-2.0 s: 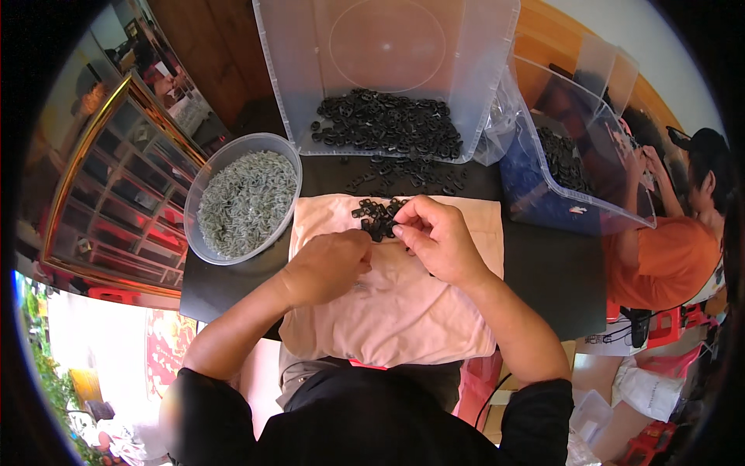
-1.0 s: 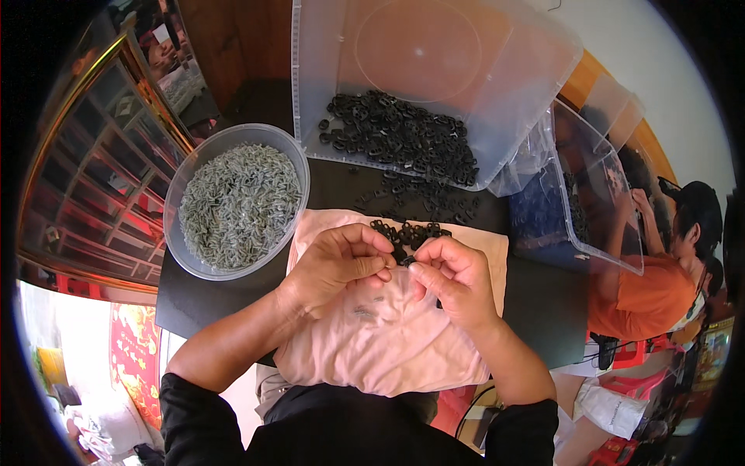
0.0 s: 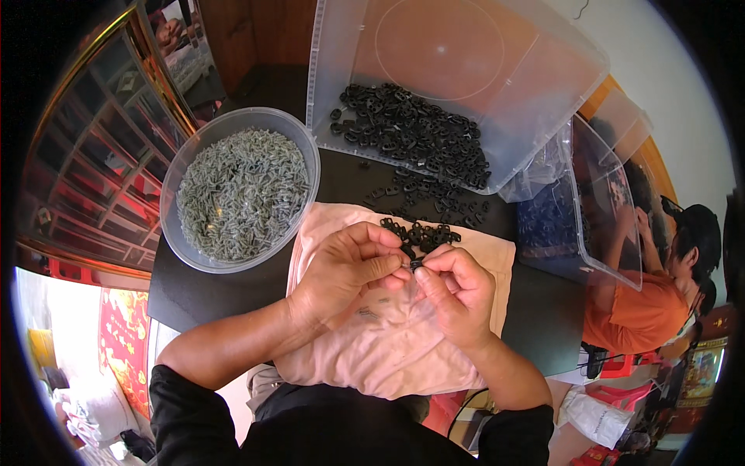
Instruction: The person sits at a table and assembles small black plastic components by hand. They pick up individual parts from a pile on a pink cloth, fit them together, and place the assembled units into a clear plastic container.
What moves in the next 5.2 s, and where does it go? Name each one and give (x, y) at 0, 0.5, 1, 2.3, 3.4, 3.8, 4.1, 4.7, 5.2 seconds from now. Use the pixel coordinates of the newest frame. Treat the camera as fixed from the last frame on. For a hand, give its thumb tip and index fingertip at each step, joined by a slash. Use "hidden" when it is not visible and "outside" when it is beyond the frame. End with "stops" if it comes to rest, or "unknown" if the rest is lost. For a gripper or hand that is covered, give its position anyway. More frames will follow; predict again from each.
left hand: (397, 259)/(398, 243) (398, 261)/(398, 246) (398, 262)/(400, 245) (400, 260)/(397, 248) (401, 265)/(398, 250) (401, 263)/(397, 249) (406, 268)/(406, 253) (400, 268)/(397, 253) (404, 271)/(404, 259)

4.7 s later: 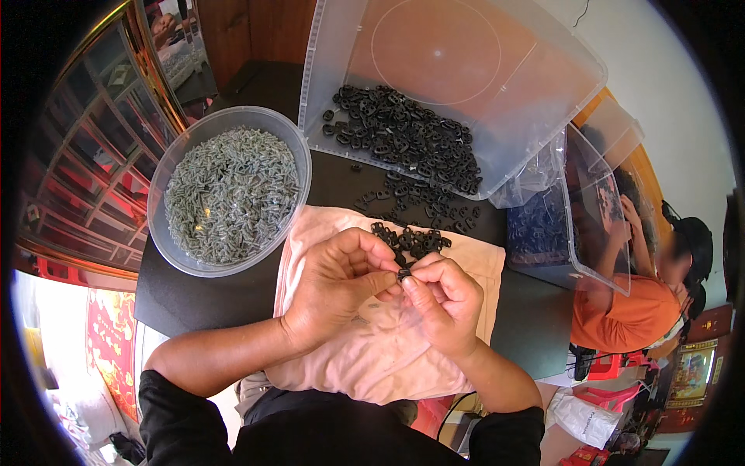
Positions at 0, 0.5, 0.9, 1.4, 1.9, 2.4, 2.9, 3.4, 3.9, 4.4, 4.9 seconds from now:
small black plastic insert: (404, 274) (403, 271) (405, 267) (406, 267) (411, 268) (411, 266) (408, 268) (402, 272) (412, 262) (447, 226) (449, 231)
left hand: (392, 274)/(389, 259) (395, 276)/(395, 265) (398, 274)/(394, 268) (395, 276)/(397, 267) (394, 270)/(397, 269) (394, 267)/(397, 270) (396, 271)/(398, 272) (392, 277)/(390, 278) (394, 266)/(397, 254) (392, 195)/(391, 185) (408, 226)/(408, 219)
right hand: (408, 281)/(413, 283) (407, 278)/(415, 284) (410, 276)/(411, 278) (412, 272)/(415, 279) (420, 272)/(421, 278) (419, 273)/(422, 280) (414, 275)/(421, 280) (408, 280)/(414, 285) (420, 264)/(421, 272) (461, 226)/(455, 237) (460, 231)/(454, 240)

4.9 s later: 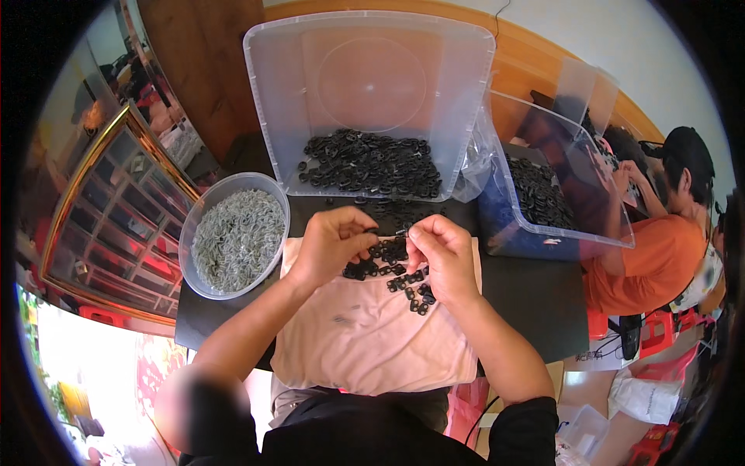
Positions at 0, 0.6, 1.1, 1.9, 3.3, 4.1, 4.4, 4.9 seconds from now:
small black plastic insert: (403, 232) (389, 256) (390, 252) (390, 252) (406, 247) (394, 255) stops
black plastic oval housing: (370, 231) (372, 258) (373, 257) (374, 268) (379, 275) (376, 265) stops
left hand: (374, 237)/(373, 231) (370, 265)/(378, 248) (368, 265)/(374, 248) (365, 265)/(370, 252) (379, 286)/(380, 271) (367, 266)/(378, 256) (367, 265)/(379, 255) (373, 273)/(379, 264)
right hand: (413, 229)/(411, 239) (397, 255)/(391, 259) (398, 252)/(390, 254) (397, 253)/(394, 254) (412, 246)/(409, 252) (401, 256)/(397, 256) stops

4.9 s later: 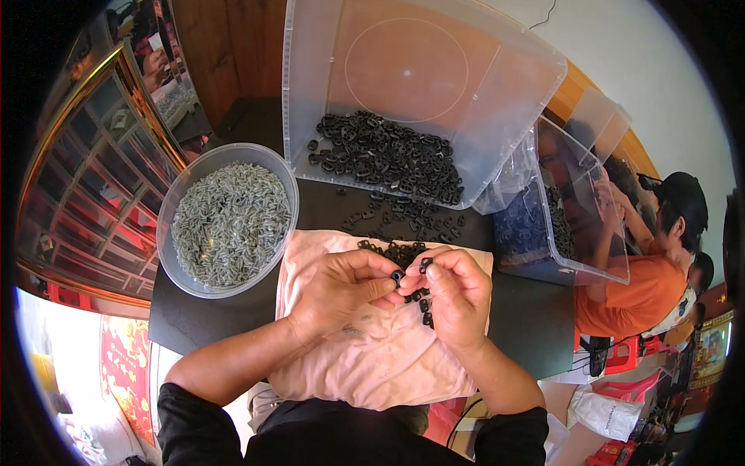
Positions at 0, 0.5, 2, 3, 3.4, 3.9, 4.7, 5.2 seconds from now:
small black plastic insert: (426, 264) (415, 275) (412, 276) (408, 275) (407, 275) (399, 283) (398, 299) hidden
black plastic oval housing: (397, 277) (396, 274) (396, 275) (399, 274) (399, 274) (396, 283) (398, 298) (313, 257)
left hand: (391, 281)/(397, 272) (390, 284)/(396, 265) (390, 285)/(398, 270) (394, 282)/(402, 267) (393, 282)/(402, 266) (390, 291)/(400, 276) (385, 300)/(395, 257) (358, 269)/(375, 244)
right hand: (433, 268)/(426, 267) (420, 280)/(425, 283) (417, 281)/(423, 282) (411, 282)/(419, 288) (411, 281)/(419, 288) (402, 289)/(411, 297) (404, 307)/(393, 286) (429, 276)/(431, 238)

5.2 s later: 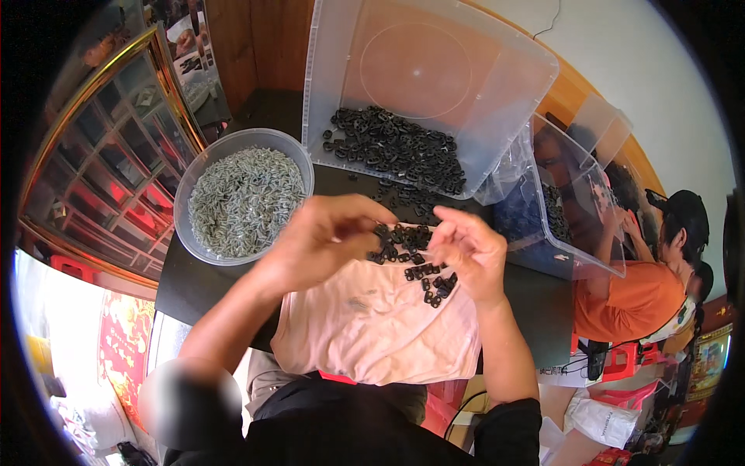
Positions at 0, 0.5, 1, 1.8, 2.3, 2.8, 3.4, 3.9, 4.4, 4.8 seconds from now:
black plastic oval housing: (323, 234) (252, 193) stops
left hand: (366, 241)/(383, 218) (243, 191)/(246, 173) (366, 291)/(362, 285) (382, 283)/(385, 278) (382, 277)/(380, 274) (384, 279)/(382, 277) (384, 268)/(379, 273) (383, 269)/(380, 268) (386, 264)/(385, 267) (387, 265)/(390, 267)
right hand: (431, 252)/(434, 217) (425, 273)/(427, 268) (423, 268)/(424, 259) (409, 265)/(409, 264) (407, 274)/(397, 265) (399, 282)/(399, 276) (398, 283)/(399, 276) (407, 279)/(400, 267) (407, 269)/(402, 257) (405, 269)/(402, 258)

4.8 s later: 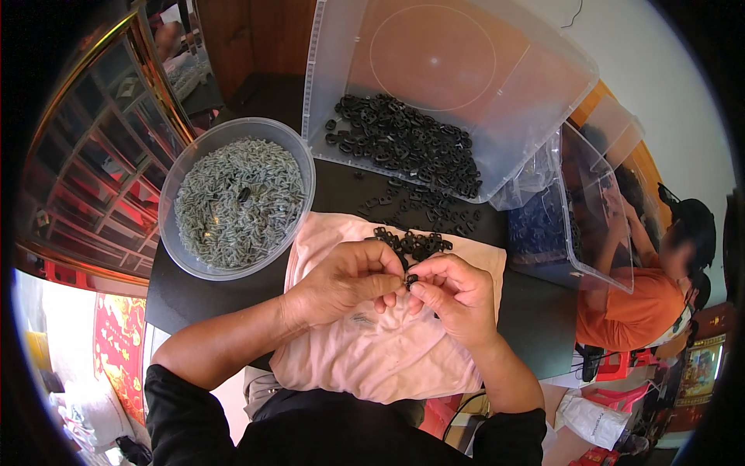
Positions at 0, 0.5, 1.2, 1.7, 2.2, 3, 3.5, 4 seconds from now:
small black plastic insert: (412, 282) (413, 281) (406, 280) (447, 236) (470, 216) (453, 231) (436, 258) (431, 263)
black plastic oval housing: hidden hidden hidden hidden hidden (420, 244) (415, 261) (415, 264)
left hand: (398, 281)/(401, 282) (398, 282)/(401, 281) (400, 284)/(399, 280) (368, 215)/(372, 205) (390, 212)/(390, 205) (414, 252)/(414, 251) (409, 266)/(409, 259) (407, 269)/(410, 260)
right hand: (417, 285)/(415, 273) (421, 287)/(419, 277) (412, 285)/(413, 279) (453, 236)/(453, 228) (477, 220)/(476, 211) (462, 236)/(460, 226) (445, 261)/(445, 252) (438, 273)/(440, 259)

